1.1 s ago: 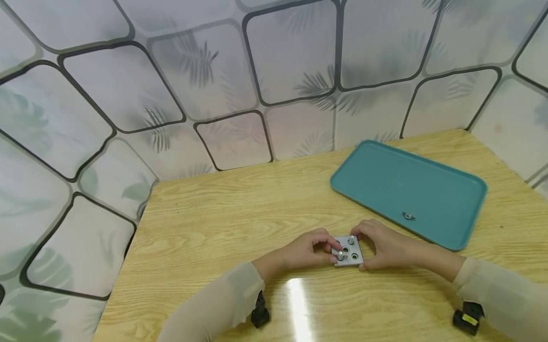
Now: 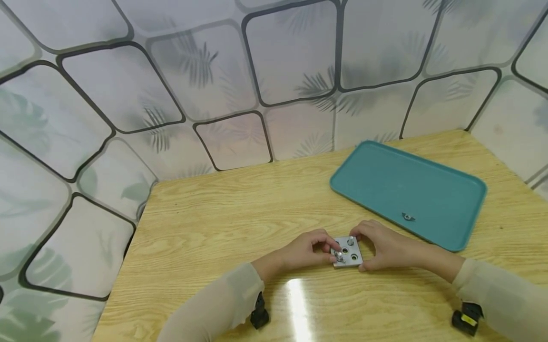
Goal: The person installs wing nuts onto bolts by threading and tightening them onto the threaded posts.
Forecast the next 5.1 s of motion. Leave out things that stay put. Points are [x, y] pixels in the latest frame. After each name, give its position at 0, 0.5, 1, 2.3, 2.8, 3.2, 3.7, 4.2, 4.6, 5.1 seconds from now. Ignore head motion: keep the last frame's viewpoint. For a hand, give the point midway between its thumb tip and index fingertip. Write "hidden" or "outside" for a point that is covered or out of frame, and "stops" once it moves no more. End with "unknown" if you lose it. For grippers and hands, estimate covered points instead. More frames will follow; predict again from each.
silver wing nut: [340, 256] [340, 256] [341, 257] [340, 257] [341, 257] [342, 258] [341, 258] [342, 260] [349, 267] [349, 267]
left hand: [337, 254] [337, 253] [337, 255] [335, 254] [338, 253] [338, 252] [337, 252] [337, 250] [335, 242] [339, 216]

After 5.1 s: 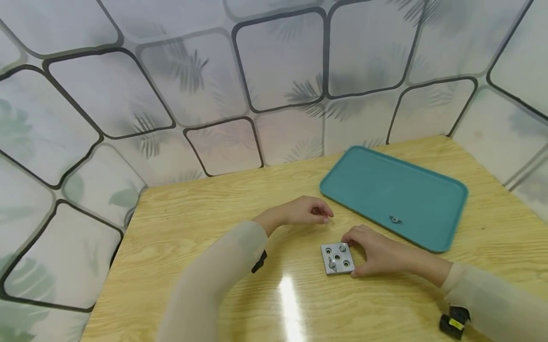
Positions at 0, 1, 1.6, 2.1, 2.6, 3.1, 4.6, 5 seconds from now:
silver wing nut: [395, 220] [395, 220] [400, 225] [379, 217] [376, 209] [367, 215] [343, 239] [348, 246]
left hand: [329, 219] [376, 209] [395, 226] [381, 220] [380, 211] [367, 216] [341, 239] [347, 246]
right hand: [345, 258] [350, 264] stops

